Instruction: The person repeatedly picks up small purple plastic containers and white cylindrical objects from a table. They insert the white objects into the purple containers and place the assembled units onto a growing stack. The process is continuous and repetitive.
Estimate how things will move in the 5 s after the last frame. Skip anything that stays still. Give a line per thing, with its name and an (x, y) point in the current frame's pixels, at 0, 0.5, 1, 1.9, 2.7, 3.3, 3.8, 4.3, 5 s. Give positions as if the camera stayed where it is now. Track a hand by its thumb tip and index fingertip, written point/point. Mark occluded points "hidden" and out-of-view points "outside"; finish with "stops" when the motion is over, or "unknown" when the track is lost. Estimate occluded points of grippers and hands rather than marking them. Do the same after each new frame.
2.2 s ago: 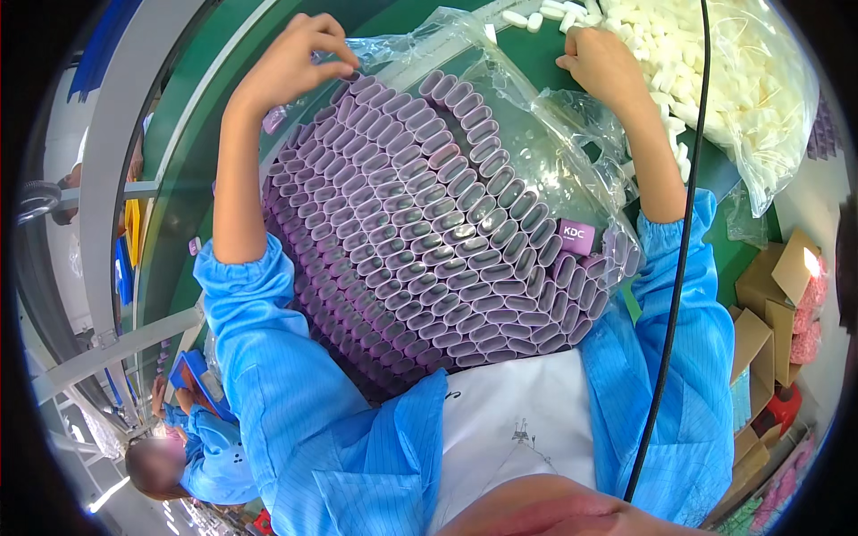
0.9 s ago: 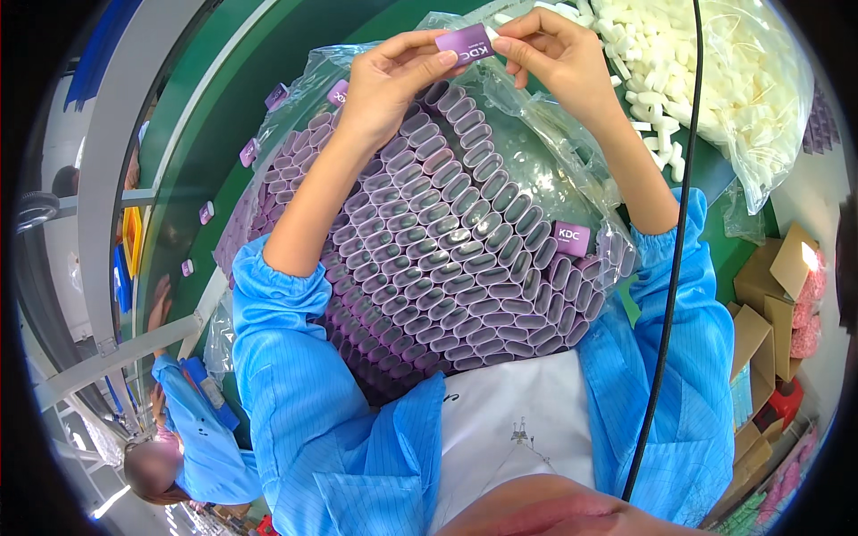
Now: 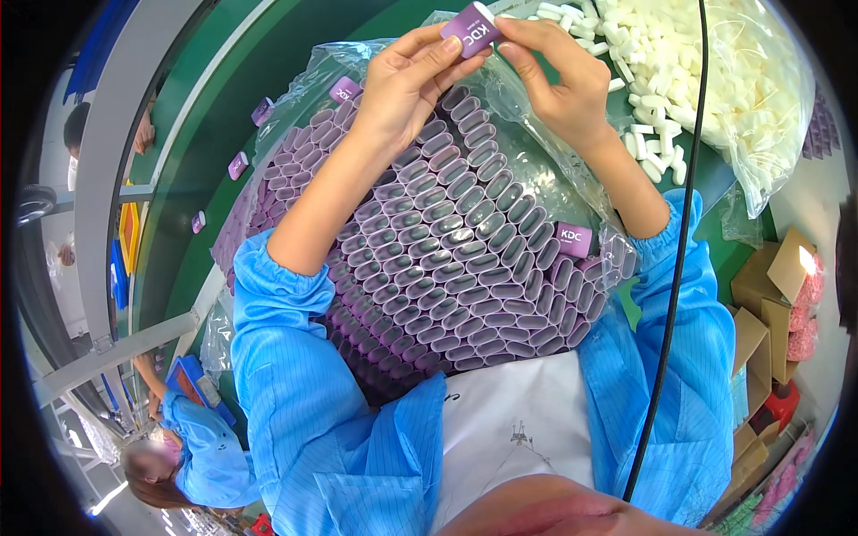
purple KDC container: (469, 29) (355, 34) (334, 52) (255, 140) stops
purple KDC container: (367, 83) (367, 83) (377, 83) (477, 36) (479, 30) (478, 30) (312, 70) stops
purple KDC container: (345, 91) (345, 91) (345, 91) (345, 91) (345, 91) (345, 91) (345, 91) (346, 90) (457, 51)
white plastic insert: hidden hidden (529, 33) (498, 25) (489, 13) hidden hidden hidden hidden
white plastic insert: hidden hidden hidden hidden hidden hidden hidden (508, 42) (474, 46)
left hand: (450, 42)/(462, 27) (347, 33)/(341, 36) (380, 87)/(375, 68) (456, 31)/(463, 21) (451, 27)/(469, 23) (442, 24)/(456, 19) (333, 22)/(322, 22) (331, 100)/(352, 79) (468, 71)/(459, 47)
right hand: (503, 44)/(502, 24) (570, 21)/(569, 15) (530, 38)/(533, 31) (505, 33)/(504, 31) (506, 43)/(501, 23) (493, 49)/(488, 5) (502, 39)/(488, 19) (504, 51)/(496, 28) (489, 51)/(484, 36)

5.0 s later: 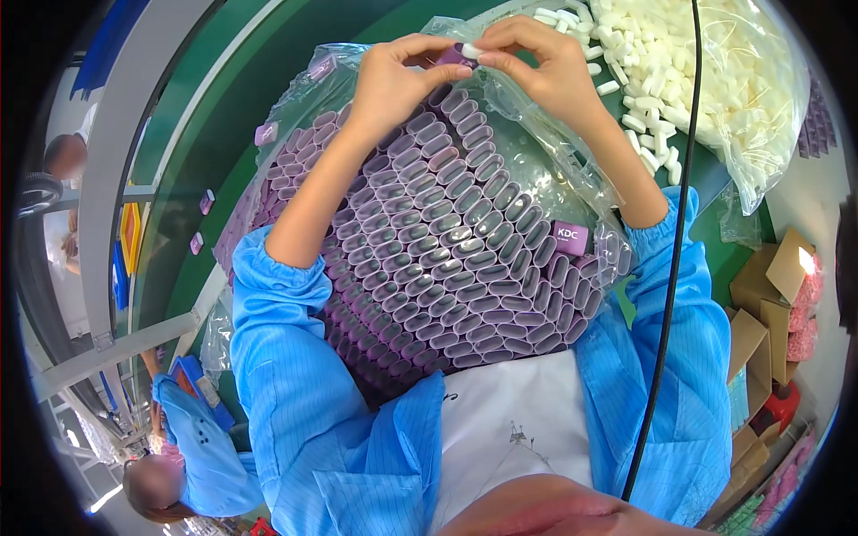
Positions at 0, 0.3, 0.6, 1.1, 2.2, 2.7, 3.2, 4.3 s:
purple KDC container: (453, 56) (455, 62) (453, 61) (445, 61) (352, 12) (266, 126) stops
purple KDC container: (426, 90) (426, 90) (426, 90) (426, 90) (426, 90) (426, 90) (425, 87) (471, 50)
white plastic insert: hidden hidden hidden hidden hidden hidden (532, 61) (485, 37)
left hand: (465, 76)/(456, 52) (468, 80)/(462, 54) (460, 73)/(459, 50) (464, 73)/(465, 47) (355, 8)/outside (430, 76)/(422, 63) (416, 86)/(421, 67) (460, 60)/(463, 35)
right hand: (485, 56)/(480, 42) (478, 65)/(476, 52) (486, 67)/(474, 46) (476, 75)/(465, 51) (546, 11)/(547, 3) (545, 27)/(554, 22) (526, 67)/(536, 57) (507, 46)/(498, 33)

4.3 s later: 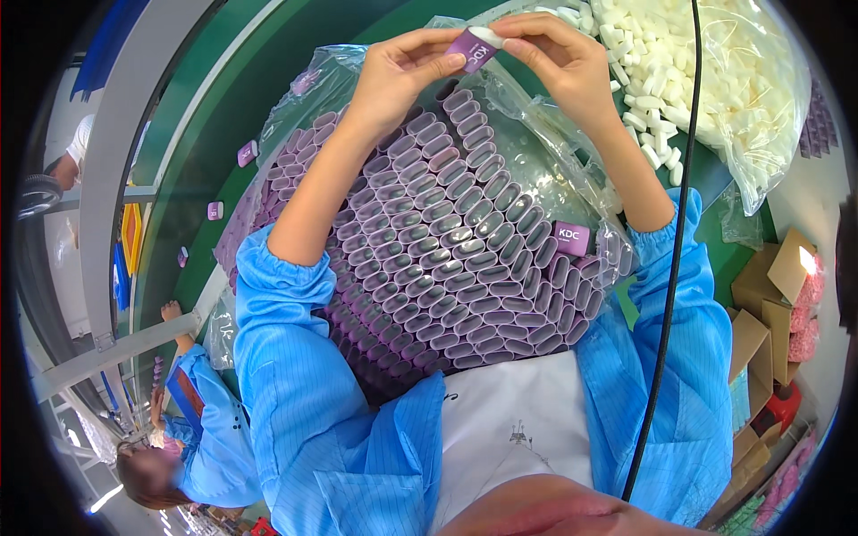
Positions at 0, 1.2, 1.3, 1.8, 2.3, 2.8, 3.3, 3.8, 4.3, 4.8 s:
purple KDC container: (472, 50) (360, 24) (356, 47) (251, 159) stops
purple KDC container: (443, 92) (443, 92) (443, 92) (446, 88) (455, 34) (479, 42) (481, 41) (477, 41) (476, 40) (477, 33)
white plastic insert: hidden hidden hidden (571, 56) (536, 24) (504, 35) (505, 31) (496, 32) (495, 29) (492, 20)
left hand: (460, 59)/(464, 35) (352, 23)/(353, 16) (353, 45)/(354, 40) (439, 102)/(461, 72) (443, 41)/(446, 20) (468, 51)/(471, 27) (472, 47)/(475, 26) (461, 43)/(471, 25) (466, 46)/(468, 23) (458, 40)/(460, 23)
right hand: (508, 45)/(499, 32) (583, 14)/(585, 8) (577, 41)/(574, 29) (580, 52)/(572, 45) (541, 38)/(538, 26) (512, 42)/(517, 43) (512, 45)/(516, 41) (515, 48)/(511, 35) (508, 47)/(504, 37) (507, 41)/(516, 33)

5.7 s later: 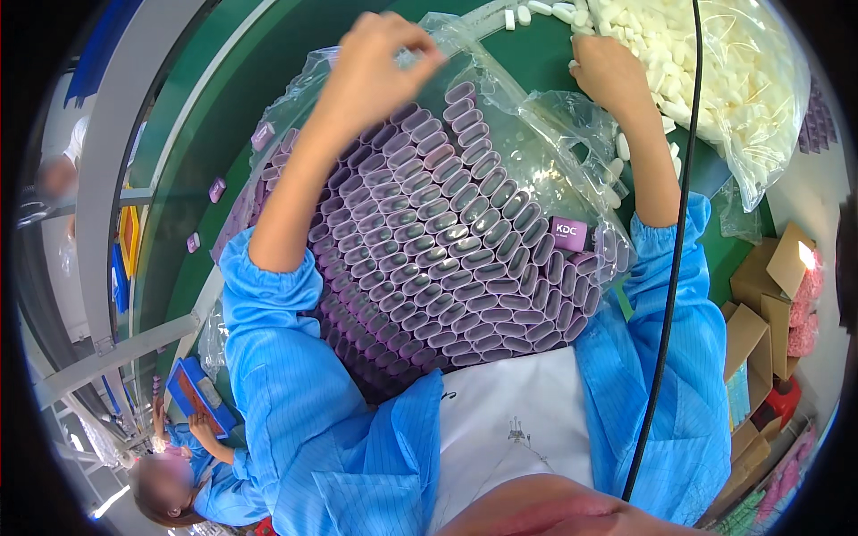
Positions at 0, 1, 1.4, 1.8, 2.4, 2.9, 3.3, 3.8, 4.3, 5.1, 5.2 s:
purple KDC container: (459, 92) (476, 45) (472, 40) (479, 38) (480, 27) (325, 56) stops
purple KDC container: (460, 109) (460, 109) (460, 109) (460, 109) (460, 109) (460, 109) (452, 108) (466, 48) (483, 53) (480, 40) (478, 44)
white plastic insert: (574, 64) (500, 40) (494, 32) (496, 24) (502, 18) hidden hidden hidden hidden hidden hidden
white plastic insert: hidden hidden hidden hidden hidden hidden (557, 54) (544, 21) (501, 38) (486, 23) (485, 25)
left hand: (438, 60)/(425, 46) (460, 42)/(468, 28) (454, 37)/(463, 22) (459, 36)/(473, 24) (451, 19)/(458, 9) (319, 36)/(317, 29) (462, 122)/(465, 99) (461, 65)/(463, 39) (478, 69)/(479, 40) (468, 51)/(477, 34) (467, 53)/(478, 37)
right hand: (577, 64)/(588, 60) (506, 47)/(503, 35) (508, 41)/(502, 26) (511, 39)/(508, 27) (514, 29)/(516, 9) (572, 37)/(583, 38) (555, 54)/(564, 45) (545, 31)/(546, 19) (514, 51)/(507, 40) (510, 45)/(506, 31) (509, 48)/(505, 33)

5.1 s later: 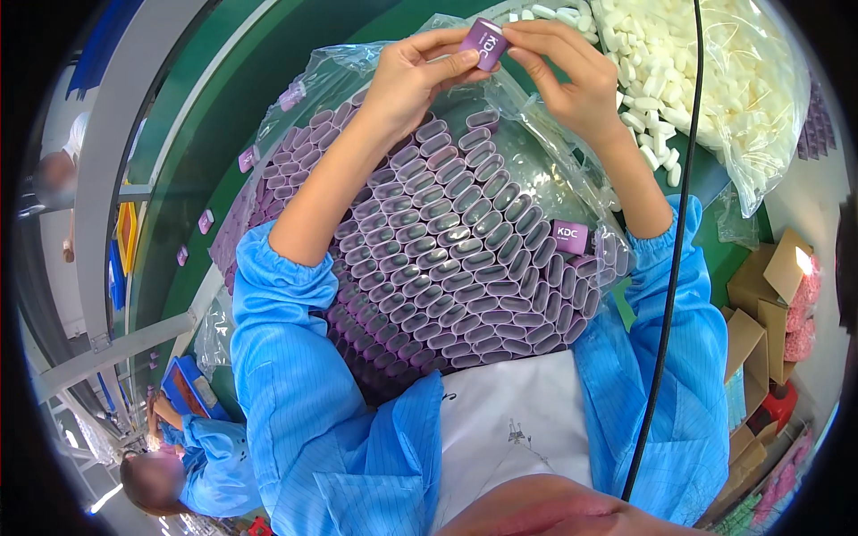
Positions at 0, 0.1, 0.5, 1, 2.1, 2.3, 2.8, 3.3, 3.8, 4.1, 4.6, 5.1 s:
purple KDC container: (485, 44) (484, 47) (357, 14) (252, 142) stops
purple KDC container: (481, 121) (481, 121) (481, 121) (481, 121) (481, 121) hidden hidden hidden hidden (440, 97) (478, 96) (468, 110)
white plastic insert: hidden hidden hidden hidden hidden hidden hidden hidden hidden hidden (538, 43) (478, 109)
left hand: (473, 54)/(482, 38) (472, 56)/(483, 41) (354, 21)/(355, 9) (295, 90)/(287, 82) (406, 105)/(402, 84) (450, 129)/(439, 110) (451, 124)/(443, 110) (464, 154)/(455, 141) (448, 145)/(439, 135) (448, 96)/(427, 97) (489, 115)/(487, 89) (500, 121)/(497, 97)
right hand: (515, 49)/(511, 36) (513, 53)/(510, 37) (533, 34)/(529, 10) (531, 37)/(528, 23) (556, 52)/(560, 49) (539, 52)/(544, 50) (558, 48)/(565, 45) (577, 57)/(587, 54) (578, 48)/(589, 43) (519, 64)/(521, 56) (537, 61)/(536, 50) (499, 106)/(489, 94)

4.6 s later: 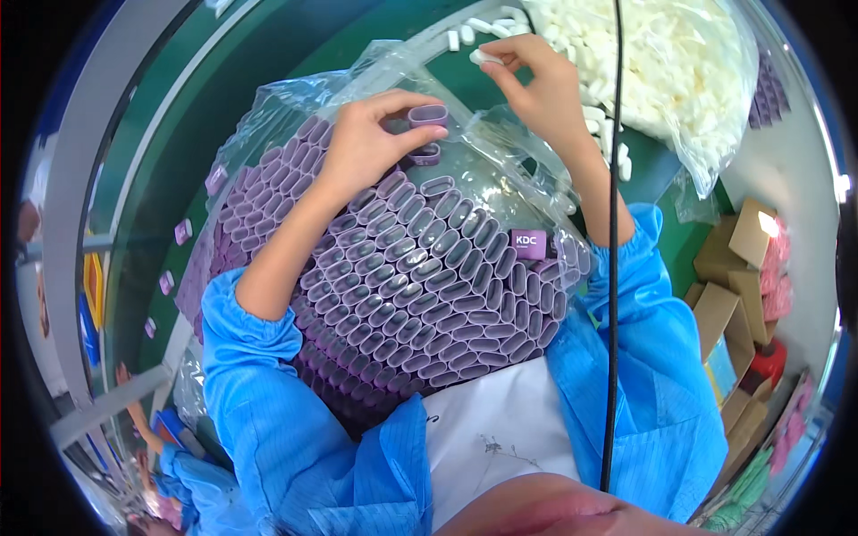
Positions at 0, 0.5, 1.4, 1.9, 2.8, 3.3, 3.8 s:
purple KDC container: (428, 117) (419, 132) (423, 113) (440, 112) (433, 106) stops
white plastic insert: (485, 58) (429, 130) (434, 105) (434, 96) hidden hidden hidden
left hand: (441, 135)/(437, 109) (451, 140)/(447, 117) (449, 125)/(445, 95) (449, 122)/(451, 98) (453, 119)/(440, 89) (443, 109)/(434, 82) (434, 97)/(435, 82)
right hand: (484, 76)/(483, 65) (450, 125)/(439, 115) (456, 114)/(441, 99) (461, 113)/(457, 100) (458, 103)/(451, 87) (453, 107)/(445, 97) (448, 118)/(449, 105)

